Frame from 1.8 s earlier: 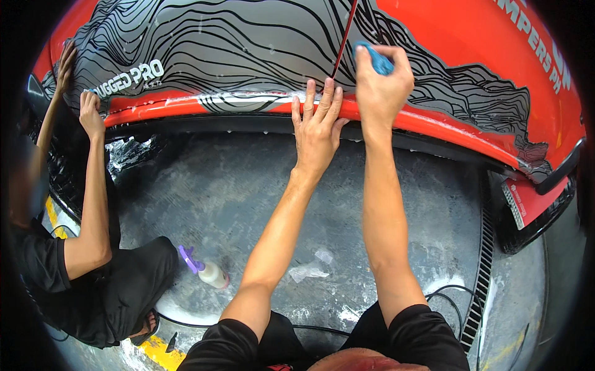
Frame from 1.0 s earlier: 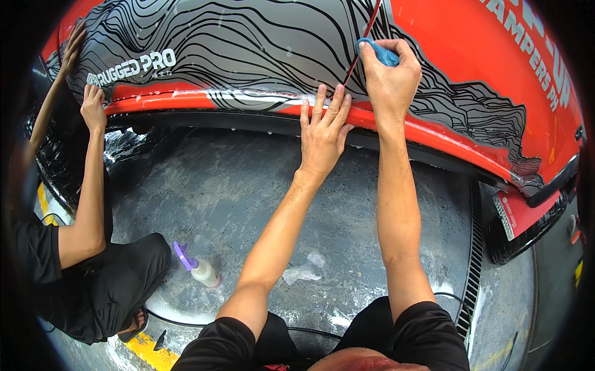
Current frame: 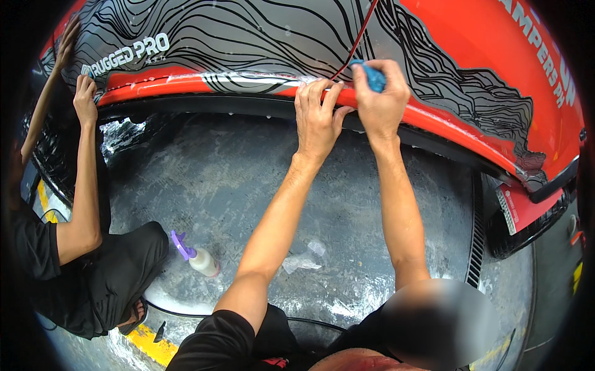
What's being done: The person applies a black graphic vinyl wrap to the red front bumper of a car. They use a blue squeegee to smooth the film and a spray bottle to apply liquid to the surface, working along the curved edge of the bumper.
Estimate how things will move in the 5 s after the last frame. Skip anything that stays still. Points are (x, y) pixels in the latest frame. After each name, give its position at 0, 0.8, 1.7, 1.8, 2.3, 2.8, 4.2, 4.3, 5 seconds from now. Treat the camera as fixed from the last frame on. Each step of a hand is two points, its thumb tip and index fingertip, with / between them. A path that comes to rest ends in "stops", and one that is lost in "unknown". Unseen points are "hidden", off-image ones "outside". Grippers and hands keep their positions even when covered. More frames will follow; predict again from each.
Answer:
blue clay-like pad: (372, 77) (373, 68) (400, 114) (405, 118) (403, 114) (403, 120) (393, 101) (391, 102) (371, 87)
left hand: (349, 109)/(342, 83) (347, 109)/(341, 84) (394, 116)/(396, 93) (400, 122)/(404, 97) (392, 109)/(390, 99) (392, 110)/(398, 101) (373, 94)/(374, 89) (372, 94)/(373, 91) (340, 86)/(332, 76)
right hand: (361, 65)/(371, 67) (358, 57)/(369, 63) (403, 103)/(393, 95) (407, 107)/(394, 100) (399, 114)/(394, 103) (404, 113)/(399, 104) (384, 100)/(388, 86) (380, 100)/(383, 87) (355, 81)/(359, 77)

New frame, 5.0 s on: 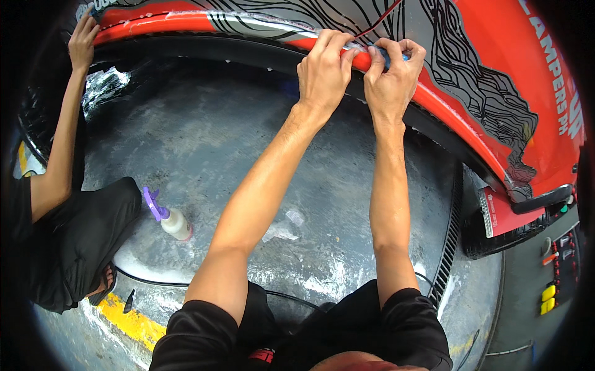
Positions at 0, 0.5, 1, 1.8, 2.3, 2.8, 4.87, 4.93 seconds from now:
blue clay-like pad: (389, 58) (372, 50) (389, 57) (386, 49) (381, 61) (379, 58) (464, 96) (469, 99)
right hand: (374, 48)/(378, 45) (365, 41)/(373, 38) (373, 41)/(384, 42) (371, 35)/(382, 38) (367, 48)/(375, 45) (365, 46)/(373, 43) (463, 75)/(465, 81) (464, 77)/(466, 83)

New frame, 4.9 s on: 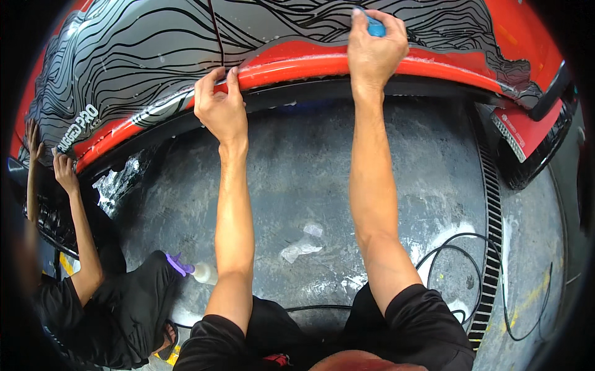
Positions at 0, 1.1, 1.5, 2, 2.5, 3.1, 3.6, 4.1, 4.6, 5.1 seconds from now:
blue clay-like pad: (375, 27) (388, 28) (402, 36) (377, 34) (371, 34) (408, 46) (403, 42) (410, 49) (397, 49) (403, 45)
right hand: (349, 10)/(359, 14) (368, 13)/(377, 17) (385, 20)/(392, 26) (363, 20)/(371, 24) (351, 20)/(359, 24) (391, 27)/(397, 34) (387, 26)/(392, 30) (399, 31)/(403, 38) (384, 34)/(389, 40) (385, 33)/(390, 37)

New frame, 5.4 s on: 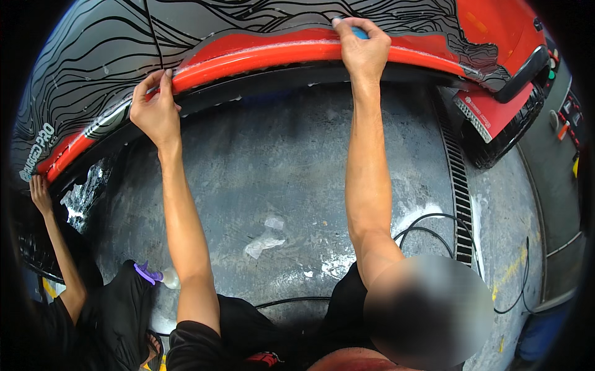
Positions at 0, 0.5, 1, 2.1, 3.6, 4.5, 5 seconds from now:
blue clay-like pad: (358, 32) (372, 34) (369, 28) (362, 37) (285, 60) (259, 61) (250, 47)
left hand: (170, 71)/(165, 71) (171, 70)/(167, 71) (170, 69)/(165, 71) (171, 70)/(166, 71) (274, 71)/(267, 56) (260, 67)/(265, 61) (244, 53)/(243, 44)
right hand: (343, 18)/(350, 23) (351, 17)/(357, 23) (351, 14)/(356, 20) (344, 22)/(351, 25) (278, 16)/(268, 27) (255, 22)/(246, 28) (240, 69)/(237, 33)

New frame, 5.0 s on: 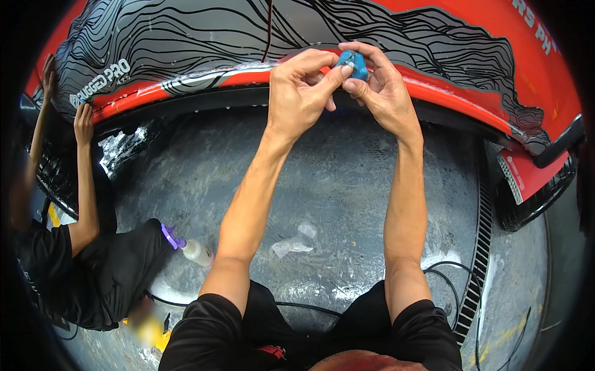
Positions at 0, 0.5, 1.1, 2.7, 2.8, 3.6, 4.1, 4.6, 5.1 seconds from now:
blue clay-like pad: (352, 66) (344, 63) (343, 78) (301, 14) (303, 13) (301, 15) (303, 14) outside outside
left hand: (347, 69)/(345, 61) (338, 74)/(338, 47) (332, 76)/(340, 65) (314, 23)/(312, 8) (315, 23)/(314, 8) (306, 25)/(318, 12) (305, 25)/(318, 12) (294, 9)/outside (293, 1)/outside
right hand: (342, 81)/(342, 49) (340, 72)/(338, 52) (337, 83)/(330, 71) (344, 64)/(345, 48) (345, 64)/(347, 49) (346, 70)/(347, 57) stops

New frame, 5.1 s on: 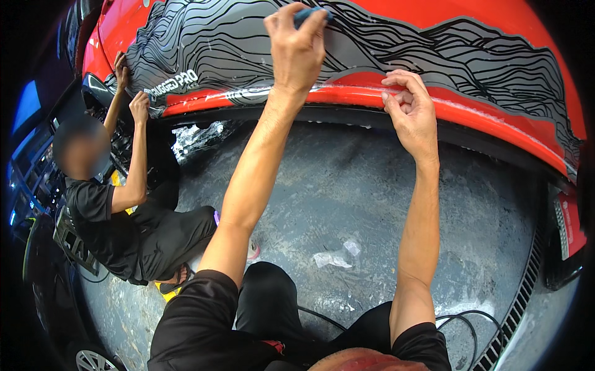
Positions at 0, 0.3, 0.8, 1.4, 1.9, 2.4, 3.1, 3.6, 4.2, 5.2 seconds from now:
blue clay-like pad: (311, 17) (322, 12) (334, 12) (319, 10) (388, 28) (413, 32) (407, 74) (505, 68) (484, 52) (477, 40)
left hand: (326, 28)/(329, 16) (338, 23)/(341, 13) (337, 23)/(341, 6) (341, 20)/(342, 10) (396, 38)/(398, 28) (423, 45)/(425, 33) (404, 92)/(405, 65) (316, 75)/(319, 65) (336, 92)/(334, 83) (337, 92)/(337, 86)
right hand: (384, 95)/(385, 83) (383, 97)/(383, 85) (384, 97)/(384, 86) (388, 96)/(389, 84) (391, 94)/(392, 81) (408, 93)/(409, 80) (412, 77)/(413, 65) (493, 50)/(501, 52) (477, 41)/(481, 38) (459, 30)/(459, 25)

